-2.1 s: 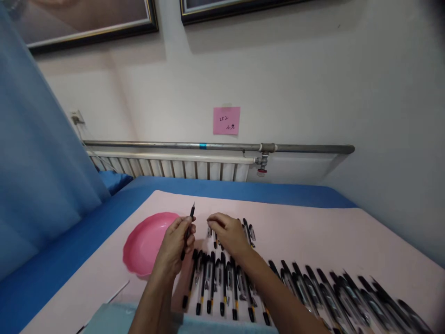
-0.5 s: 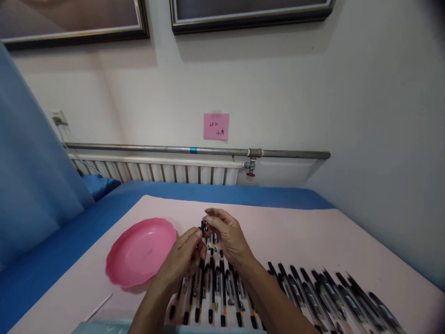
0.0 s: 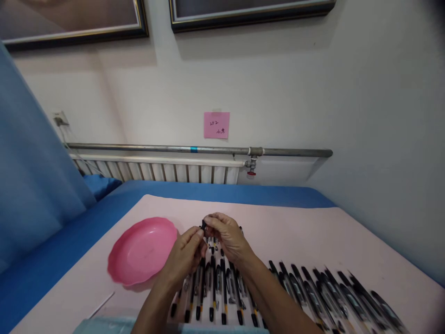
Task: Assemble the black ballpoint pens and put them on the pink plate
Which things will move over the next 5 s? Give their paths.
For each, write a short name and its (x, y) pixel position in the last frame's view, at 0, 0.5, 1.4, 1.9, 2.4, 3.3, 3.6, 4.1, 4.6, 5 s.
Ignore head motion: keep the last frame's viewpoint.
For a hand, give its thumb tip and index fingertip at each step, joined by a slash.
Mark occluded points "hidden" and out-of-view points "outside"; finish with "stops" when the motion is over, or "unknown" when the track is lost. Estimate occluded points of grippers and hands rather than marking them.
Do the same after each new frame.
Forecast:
black ballpoint pen with clear barrel: (199, 239) (200, 240) (198, 240) (199, 240) (190, 232) (180, 231) (180, 230) (187, 233) stops
small silver pen tip: (204, 220) (204, 222) (206, 221) (204, 219) (197, 215) (191, 213) (190, 214) (197, 217) stops
clear pen cap with black clip: (200, 234) (200, 234) (200, 234) (200, 234) (200, 234) (198, 219) (197, 214) (202, 205) stops
left hand: (204, 228)/(203, 243) (204, 229)/(206, 242) (202, 229)/(206, 240) (203, 229)/(205, 242) (195, 228)/(197, 234) (189, 224)/(192, 234) (188, 225)/(190, 236) (194, 228)/(195, 241) stops
right hand: (205, 218)/(207, 221) (206, 216)/(206, 222) (208, 215)/(205, 218) (207, 217)/(204, 217) (206, 218)/(202, 219) (194, 243)/(193, 240) (199, 221)/(195, 214) (203, 211)/(205, 207) stops

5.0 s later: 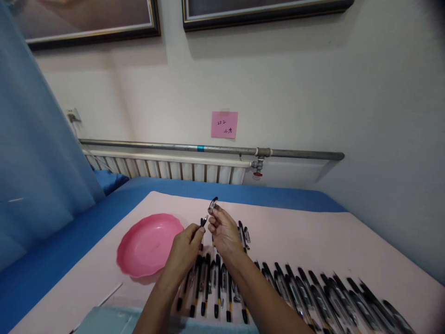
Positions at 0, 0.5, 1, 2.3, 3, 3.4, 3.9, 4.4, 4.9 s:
black ballpoint pen with clear barrel: (197, 231) (190, 228) (153, 228) (152, 249) stops
clear pen cap with black clip: (213, 204) (200, 212) (160, 216) hidden (160, 231) stops
black ballpoint pen with clear barrel: (205, 243) (205, 243) (205, 243) (174, 225) (178, 226) (177, 226) (178, 227) (187, 230) (196, 234)
thin black ink refill: hidden hidden (211, 229) (211, 229) (211, 229) (211, 229) (207, 229) (208, 209) (222, 202)
left hand: (204, 227)/(204, 239) (194, 220)/(196, 218) (157, 222)/(157, 221) (180, 221)/(182, 226) (184, 224)/(186, 232) (183, 223)/(185, 232) (185, 225)/(188, 229) (194, 224)/(197, 221) (202, 227)/(206, 225)
right hand: (213, 210)/(214, 207) (200, 220)/(200, 215) (218, 214)/(214, 211) (217, 224)/(212, 223) (210, 241)/(207, 240) (213, 230)/(210, 231) (210, 241)/(205, 239) (210, 218)/(207, 215) (214, 210)/(216, 210)

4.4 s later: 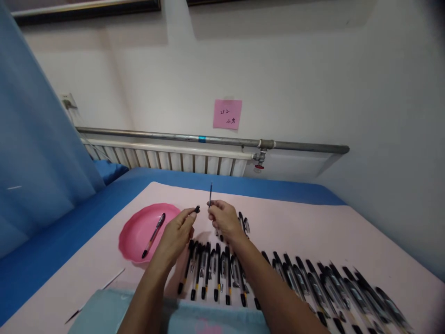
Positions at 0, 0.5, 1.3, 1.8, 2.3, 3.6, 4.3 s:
black ballpoint pen with clear barrel: (188, 218) (199, 221) (200, 224) (199, 224) (192, 225) stops
thin black ink refill: (211, 198) (227, 190) (237, 185) (218, 192) (204, 205) (207, 207) hidden
left hand: (195, 213)/(197, 211) (204, 216)/(207, 215) (202, 213)/(206, 216) (202, 214)/(205, 216) (198, 213)/(202, 213) (203, 215)/(206, 220) (203, 216)/(206, 219)
right hand: (211, 208)/(207, 205) (216, 199)/(217, 200) (218, 198)/(219, 199) (209, 203)/(208, 205) (219, 195)/(214, 188) (212, 203)/(209, 199) (211, 203)/(210, 199)

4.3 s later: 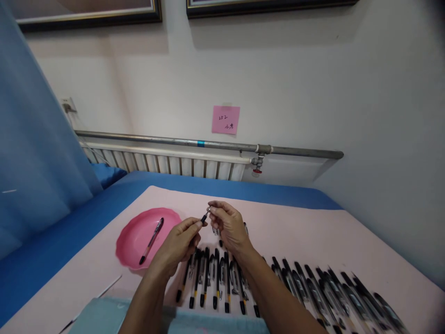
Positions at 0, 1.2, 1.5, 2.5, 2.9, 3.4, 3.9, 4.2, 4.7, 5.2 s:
clear pen cap with black clip: (216, 228) (216, 228) (216, 228) (216, 228) (216, 228) (216, 228) (216, 228) (214, 225) (215, 207) (206, 213)
left hand: (203, 221)/(206, 224) (202, 219)/(204, 226) (202, 219)/(204, 226) (204, 221)/(207, 220) (203, 220)/(206, 225) (203, 220)/(207, 226) (198, 219)/(201, 214) (196, 219)/(200, 215) (199, 222)/(204, 222) (202, 223)/(204, 224)
right hand: (211, 208)/(210, 204) (207, 211)/(204, 210) (207, 211)/(206, 211) (207, 210)/(204, 213) (206, 213)/(204, 213) (207, 212)/(202, 212) (213, 208)/(208, 212) (216, 223)/(213, 225) (214, 212)/(213, 211) (205, 216)/(208, 217)

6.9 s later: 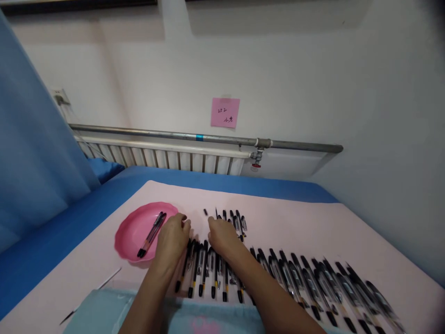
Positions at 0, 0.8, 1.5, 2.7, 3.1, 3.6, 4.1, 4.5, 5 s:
black ballpoint pen with clear barrel: (208, 218) (185, 214) (185, 214) (196, 220) (196, 221) (192, 221) (190, 219) (191, 222) (189, 225)
thin black ink refill: (216, 213) (205, 217) (195, 220) (223, 188) (222, 190) (204, 197) (197, 199) (203, 208) (202, 215)
left hand: (187, 219)/(187, 219) (191, 209)/(191, 215) (189, 210)/(190, 210) (203, 211)/(206, 208) (203, 212)/(207, 208) (198, 209)/(202, 206) (194, 208)/(199, 204) (199, 214)/(203, 212) (197, 219)/(202, 219)
right hand: (215, 230)/(210, 225) (215, 216)/(214, 216) (199, 225)/(199, 223) (220, 192)/(220, 192) (220, 193)/(221, 193) (216, 197)/(213, 201) (225, 234)/(218, 232) (211, 214)/(208, 214) (209, 212)/(205, 211)

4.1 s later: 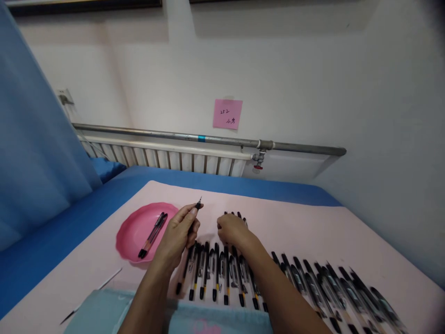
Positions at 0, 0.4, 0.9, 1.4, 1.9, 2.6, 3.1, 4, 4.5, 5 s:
black ballpoint pen with clear barrel: (193, 221) (194, 224) (191, 226) (192, 229) (192, 232) (192, 228) stops
thin black ink refill: (200, 200) (206, 210) (204, 217) (205, 219) hidden hidden hidden hidden hidden hidden
small silver pen tip: hidden (210, 212) (207, 214) (209, 216) (206, 226) (204, 215) (201, 210) stops
left hand: (197, 209)/(201, 205) (202, 215)/(206, 214) (200, 220)/(204, 221) (200, 223)/(204, 223) (201, 228)/(206, 230) (197, 218)/(201, 222) (197, 214)/(197, 223) (197, 212)/(202, 217) stops
right hand: (226, 236)/(220, 234) (213, 215)/(210, 215) (211, 214)/(207, 213) (211, 217)/(207, 217) (209, 224)/(207, 226) (205, 216)/(201, 212) (203, 211)/(199, 209) (201, 207)/(197, 207) stops

